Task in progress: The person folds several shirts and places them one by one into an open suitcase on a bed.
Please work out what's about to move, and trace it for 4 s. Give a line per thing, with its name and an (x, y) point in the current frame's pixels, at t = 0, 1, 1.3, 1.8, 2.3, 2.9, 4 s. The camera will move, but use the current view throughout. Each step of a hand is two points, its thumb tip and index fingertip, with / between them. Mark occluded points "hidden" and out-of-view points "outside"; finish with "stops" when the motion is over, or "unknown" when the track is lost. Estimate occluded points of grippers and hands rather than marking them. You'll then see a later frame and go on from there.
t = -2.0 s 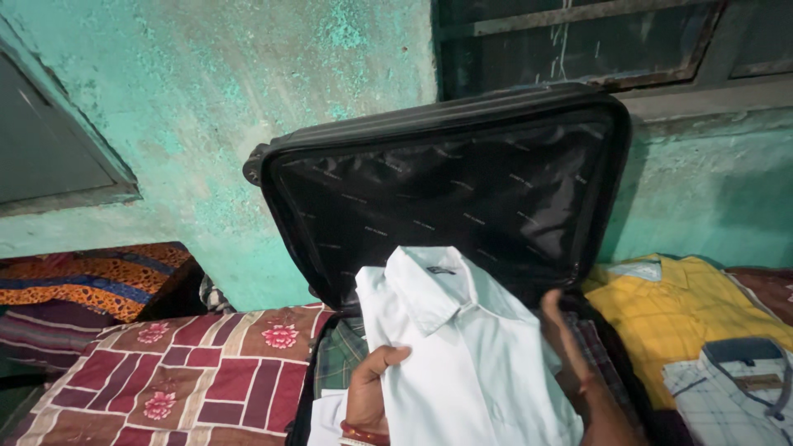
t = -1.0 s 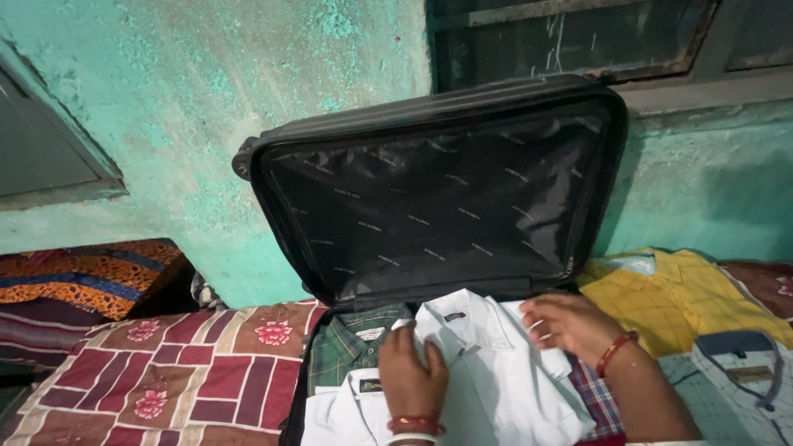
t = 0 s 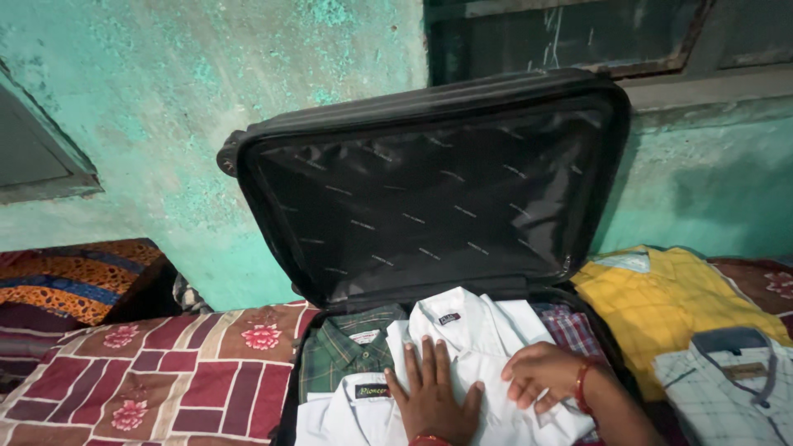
folded white collared shirt: (488, 372) (488, 372) (488, 372) (488, 372) (494, 378) (487, 379) (504, 375)
left hand: (478, 386)/(434, 341) (443, 346)/(411, 320) (443, 359)/(414, 330) (441, 358)/(407, 330) (433, 369)/(394, 357) (425, 380)/(406, 364) (442, 351)/(422, 325)
right hand: (510, 370)/(506, 379) (465, 324)/(465, 301) (462, 338)/(458, 318) (518, 331)/(512, 310) (558, 346)/(564, 346) (560, 367)/(560, 367) (572, 322)/(571, 317)

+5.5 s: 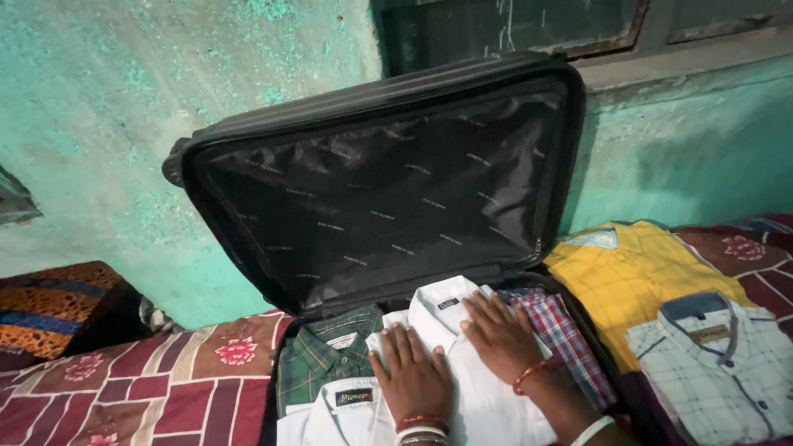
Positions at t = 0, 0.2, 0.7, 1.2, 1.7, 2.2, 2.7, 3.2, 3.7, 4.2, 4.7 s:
folded white collared shirt: (473, 364) (473, 364) (468, 372) (464, 375) (464, 372) (461, 376) (471, 348) (601, 331) (674, 330) (650, 271) (639, 284)
left hand: (436, 348)/(405, 326) (423, 353)/(390, 328) (420, 369)/(394, 374) (408, 379)/(382, 365) (406, 381)/(388, 354) (406, 384)/(384, 356) (396, 336)/(417, 347) (485, 319)/(504, 310) (597, 308)/(583, 271) (589, 262)/(566, 239) (640, 232)/(613, 207)
right hand: (469, 333)/(466, 303) (495, 320)/(505, 296) (502, 339)/(531, 318) (497, 358)/(527, 338) (488, 351)/(511, 336) (490, 347)/(496, 341) (478, 303)/(456, 288) (641, 262)/(621, 254) (716, 289)/(737, 281) (680, 245)/(692, 231) (634, 248)/(632, 231)

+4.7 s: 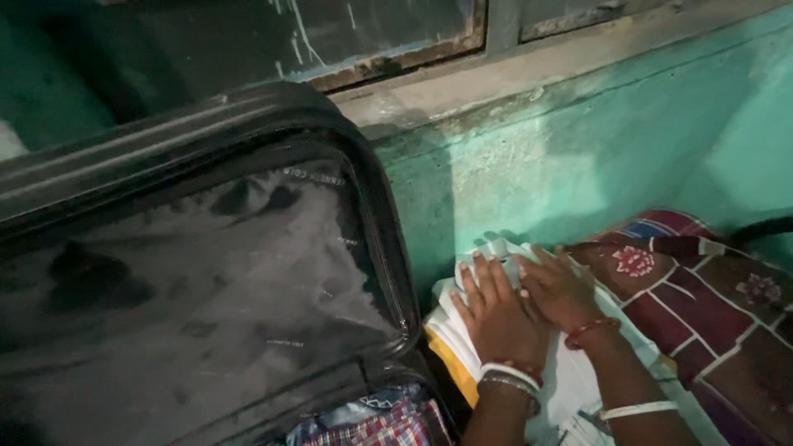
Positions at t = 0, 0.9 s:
left hand: (525, 291)/(490, 258) (514, 312)/(489, 282)
right hand: (527, 286)/(522, 263) (518, 292)/(508, 271)

